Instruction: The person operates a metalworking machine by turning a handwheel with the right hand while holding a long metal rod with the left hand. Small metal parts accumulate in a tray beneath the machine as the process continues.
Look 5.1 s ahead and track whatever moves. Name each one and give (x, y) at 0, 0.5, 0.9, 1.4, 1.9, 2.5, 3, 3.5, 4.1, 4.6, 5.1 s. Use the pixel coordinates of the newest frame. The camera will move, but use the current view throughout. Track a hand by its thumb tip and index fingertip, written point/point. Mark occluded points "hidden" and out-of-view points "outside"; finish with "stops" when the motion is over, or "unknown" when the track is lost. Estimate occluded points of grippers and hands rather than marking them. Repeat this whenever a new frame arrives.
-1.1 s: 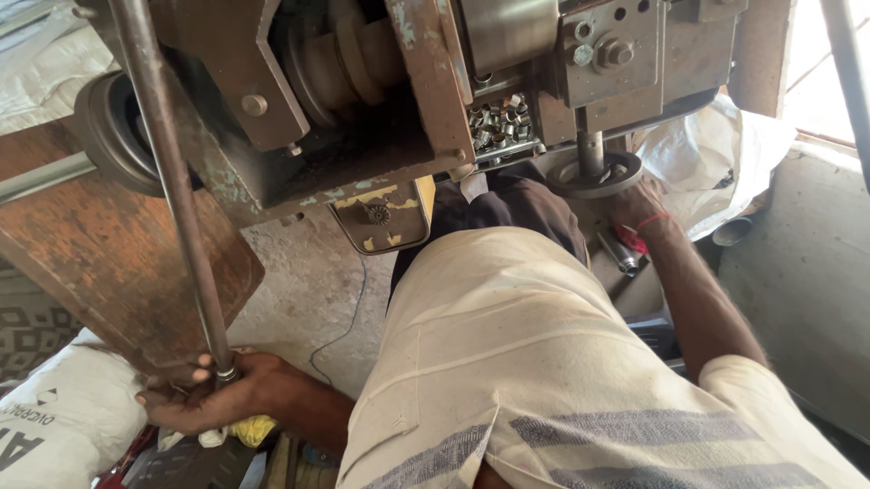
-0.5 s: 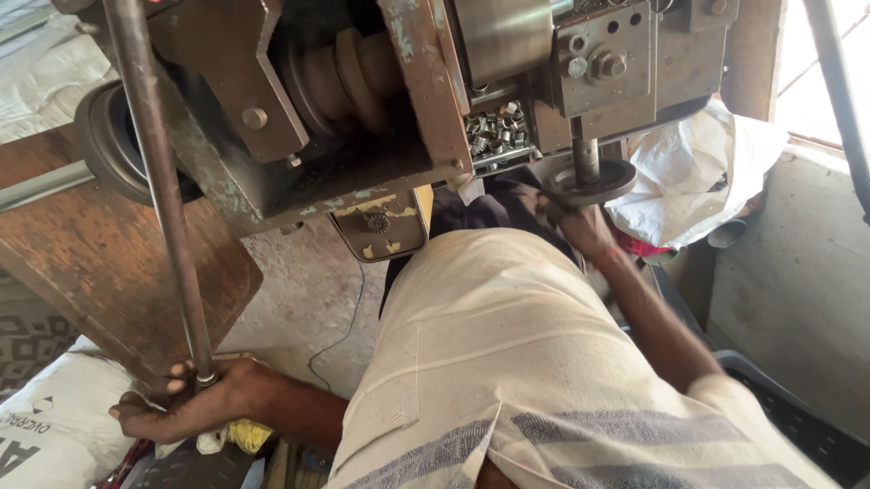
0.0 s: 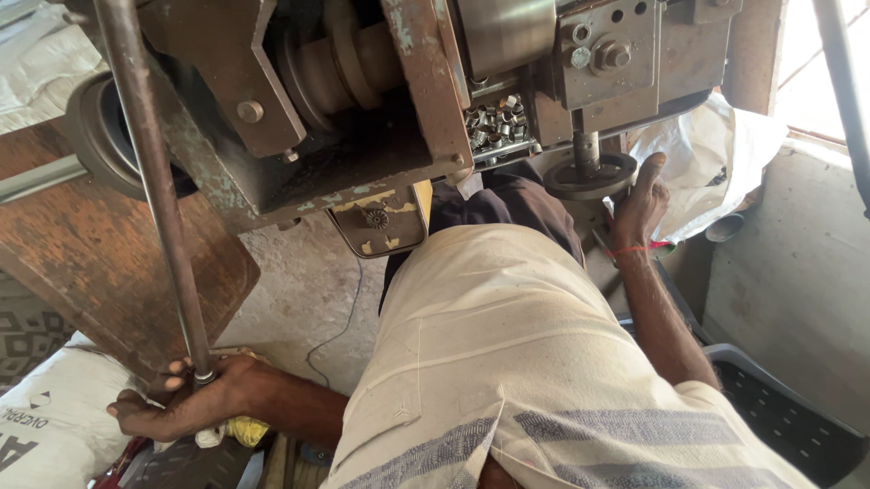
left hand: (118, 418)/(119, 387) (120, 414)/(132, 387) (124, 420)/(141, 390) (117, 415)/(126, 388) (119, 414)/(125, 387) (121, 417)/(115, 386) (116, 411)/(128, 382) (126, 414)/(126, 387) (121, 420)/(115, 388) stops
right hand: (660, 155)/(615, 181) (562, 191)/(559, 203) (577, 215)/(566, 209) (560, 215)/(560, 205) (595, 185)/(579, 202) (649, 163)/(611, 186) (605, 195)/(589, 197) (565, 200)/(564, 199) (598, 186)/(581, 204) (666, 154)/(615, 181) (580, 180)/(576, 184)

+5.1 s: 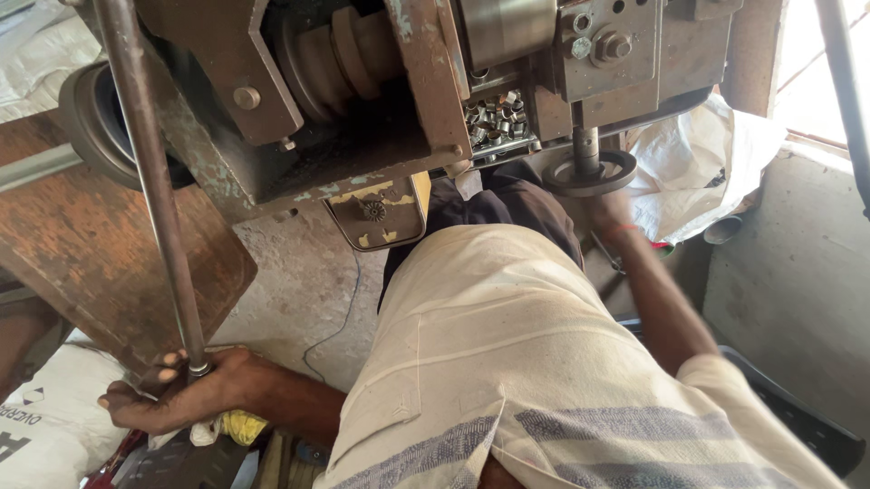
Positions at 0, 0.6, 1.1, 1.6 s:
left hand: (115, 410)/(110, 379) (125, 408)/(130, 380) (119, 406)/(110, 378) (114, 407)/(101, 380)
right hand: (580, 174)/(576, 178) (577, 185)/(573, 180) (563, 187)/(560, 196) (665, 149)/(618, 178)

